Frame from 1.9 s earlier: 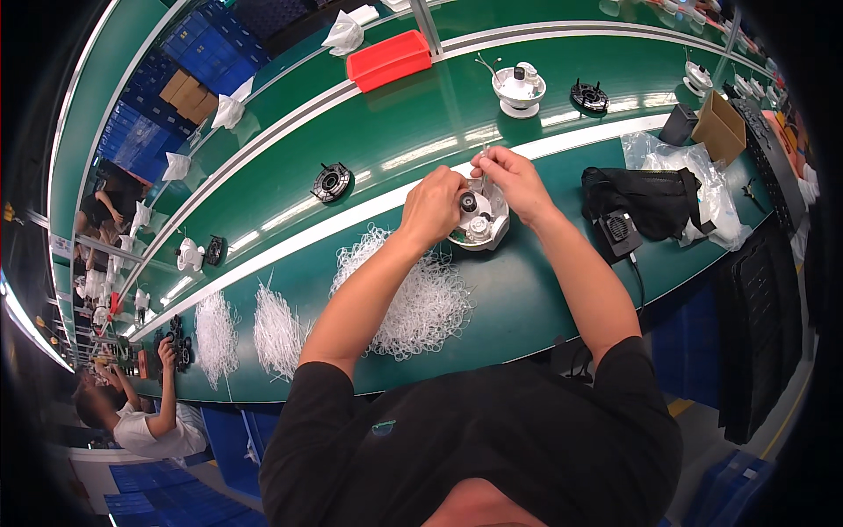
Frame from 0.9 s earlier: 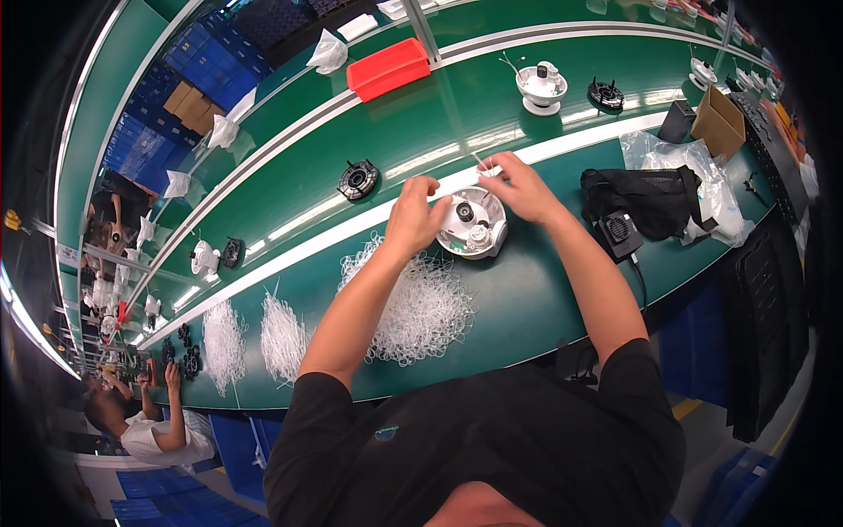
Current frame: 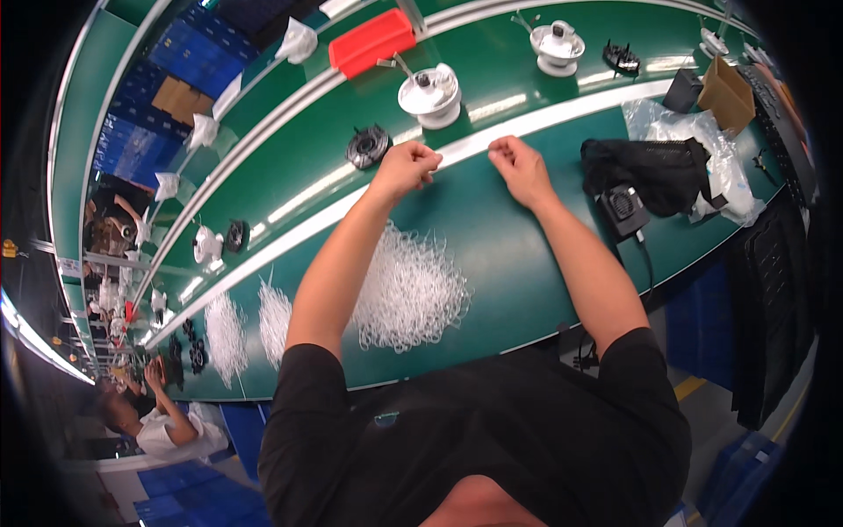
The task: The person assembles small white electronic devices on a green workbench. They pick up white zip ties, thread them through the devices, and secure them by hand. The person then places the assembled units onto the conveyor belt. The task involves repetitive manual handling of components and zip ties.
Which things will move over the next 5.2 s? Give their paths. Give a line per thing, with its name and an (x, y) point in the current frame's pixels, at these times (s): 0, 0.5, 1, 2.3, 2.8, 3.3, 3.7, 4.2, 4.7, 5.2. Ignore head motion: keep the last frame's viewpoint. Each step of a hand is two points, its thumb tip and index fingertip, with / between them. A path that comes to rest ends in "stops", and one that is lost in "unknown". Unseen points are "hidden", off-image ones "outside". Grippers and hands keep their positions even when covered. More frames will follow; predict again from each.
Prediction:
white round device with wires: (207, 245) (207, 245) (207, 245) (207, 245) (225, 227) (277, 189) (439, 188) (464, 208) stops
looped white zip tie: hidden (449, 248) (440, 207) hidden hidden hidden hidden hidden (422, 152) (445, 157)
left hand: (440, 158)/(432, 160) (447, 248)/(448, 235) (436, 208)/(438, 202) (224, 241)/(234, 238) (230, 228)/(238, 226) (284, 202)/(291, 192) (421, 200)/(422, 189) (428, 192)/(427, 188) (417, 151)/(414, 139) (445, 164)/(445, 159)
right hand: (493, 155)/(495, 150) (489, 159)/(491, 155) (481, 171)/(481, 165) (480, 185)/(481, 183) (479, 187)/(480, 184) (432, 178)/(427, 157) (472, 155)/(468, 146) (471, 158)/(465, 158) (453, 160)/(449, 161) (456, 161)/(454, 161)

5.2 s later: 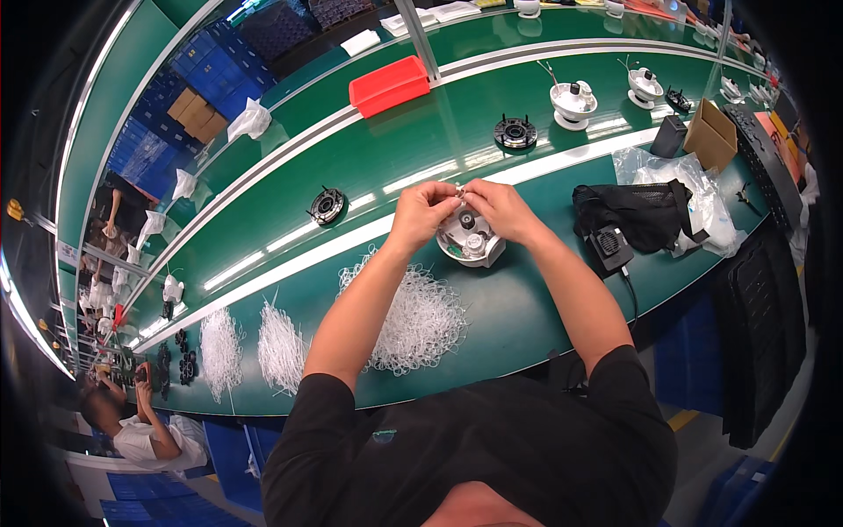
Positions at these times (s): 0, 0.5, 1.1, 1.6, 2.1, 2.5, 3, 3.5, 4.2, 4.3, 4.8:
white round device with wires: (470, 236) (471, 231) (474, 232) (469, 234) (448, 141) (436, 147) stops
left hand: (458, 199)/(458, 194) (455, 210)/(458, 206) (455, 209)/(454, 206) (444, 212)/(437, 215) (427, 151)/(435, 157) (391, 213)/(387, 203) (346, 365)/(337, 363) (328, 367)/(328, 371) (292, 320)/(287, 325) (291, 316)/(285, 319) (294, 311)/(293, 312)
right hand: (468, 196)/(466, 196) (477, 179)/(471, 185) (474, 208)/(476, 203) (502, 174)/(496, 172) (503, 188)/(506, 181) (501, 195)/(504, 185) (490, 201)/(494, 188) (483, 211)/(486, 199) (488, 211)/(489, 200) (489, 212)/(490, 201) (495, 213)/(497, 207)

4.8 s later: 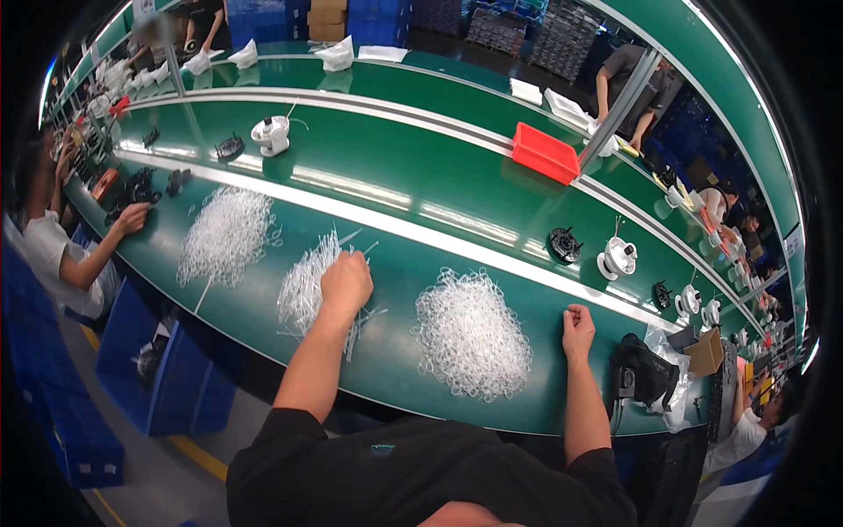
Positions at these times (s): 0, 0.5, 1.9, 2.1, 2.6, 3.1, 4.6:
white zip tie: (367, 250) (367, 250) (470, 302) (471, 295) (468, 296) (469, 296) (473, 303)
left hand: (362, 267)/(358, 267) (363, 260)/(358, 259) (459, 296)/(460, 291) (464, 302)/(464, 297) (462, 299)/(462, 295) (462, 300)/(461, 294) (468, 307)/(470, 303)
right hand: (568, 312)/(570, 308) (567, 312)/(569, 311) (479, 307)/(482, 299) (477, 299)/(481, 290) (474, 303)/(477, 298) (475, 303)/(478, 298) (476, 305)/(488, 300)

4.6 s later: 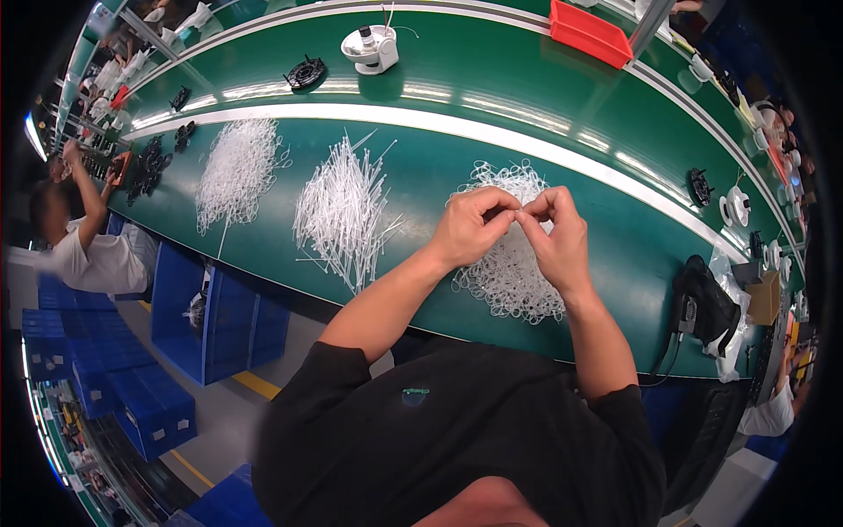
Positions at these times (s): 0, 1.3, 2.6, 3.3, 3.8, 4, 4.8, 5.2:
white round device with wires: (370, 49) (370, 49) (370, 49) (370, 49) (370, 49) (370, 49) (370, 49) (528, 73)
white zip tie: (518, 209) (507, 183) (512, 186) (528, 194) (543, 203) (551, 203) (537, 156) hidden
left hand: (511, 214)/(515, 208) (495, 163)/(494, 158) (506, 187)/(506, 181) (523, 200)/(528, 194) (535, 205)/(539, 196) (543, 209)/(544, 200) (534, 145)/(530, 148) (493, 62)/(486, 73)
right hand: (521, 213)/(536, 207) (515, 196)/(521, 184) (519, 192)/(523, 185) (531, 197)/(549, 190) (545, 209)/(555, 194) (556, 210)/(564, 198) (593, 215)/(596, 209) (607, 202)/(602, 197)

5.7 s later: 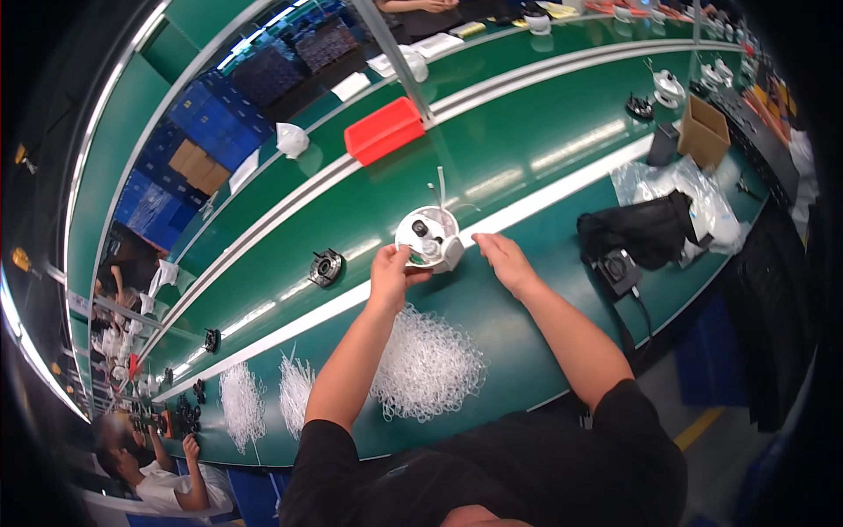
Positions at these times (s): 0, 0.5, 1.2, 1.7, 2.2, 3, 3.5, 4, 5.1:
white round device with wires: (428, 240) (481, 286) (492, 284) (493, 284) (494, 282) (495, 284) (496, 281) (467, 298) (325, 279)
white zip tie: hidden hidden (447, 245) (460, 251) (464, 252) (468, 255) (474, 258) (476, 259) hidden
left hand: (405, 244)/(409, 245) (444, 284)/(441, 282) (443, 251)/(438, 238) (456, 258)/(454, 247) (458, 261)/(456, 250) (465, 262)/(462, 258) (461, 273)/(467, 265) (465, 270)/(468, 265) (363, 234)/(366, 232)
right hand: (480, 239)/(474, 241) (473, 250)/(468, 247) (475, 253)/(472, 251) (475, 255)/(473, 253) (477, 254)/(477, 253) (476, 256)/(473, 252) (486, 233)/(478, 242) (484, 268)/(485, 258) (504, 221)/(499, 226)

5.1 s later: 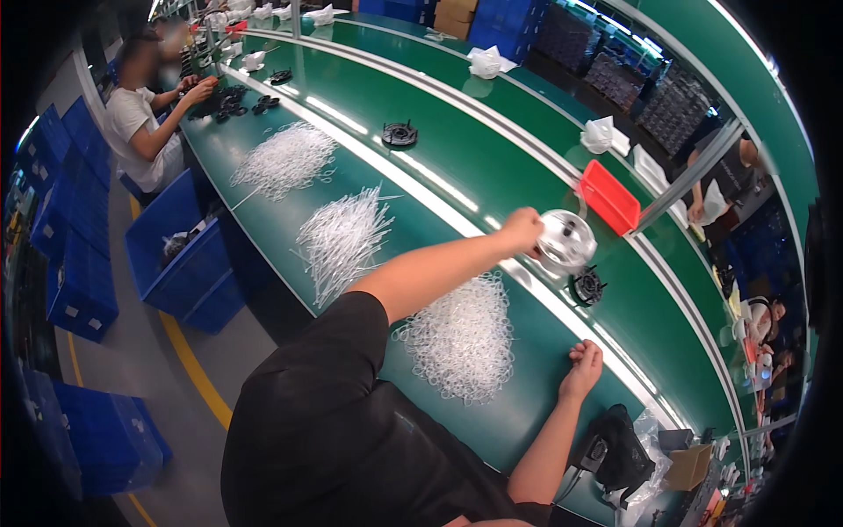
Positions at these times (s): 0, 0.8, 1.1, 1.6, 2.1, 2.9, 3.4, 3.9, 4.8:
white round device with wires: (562, 242) (547, 222) stops
white zip tie: hidden hidden hidden (397, 194) (422, 208) (483, 246) (495, 305) (492, 292) (489, 300)
left hand: (541, 227)/(540, 228) (404, 192)/(398, 191) (390, 210)/(381, 206) (389, 213)/(386, 210) (396, 209)/(395, 206) (480, 237)/(479, 236) (491, 295)/(494, 292) (485, 286)/(488, 285) (482, 299)/(486, 295)
right hand: (592, 344)/(585, 341) (586, 347)/(583, 345) (586, 346)/(583, 343) (584, 345)/(582, 342) (580, 342)/(580, 340) (585, 334)/(583, 329) (499, 314)/(507, 306) (495, 298)/(500, 297) (490, 304)/(497, 301)

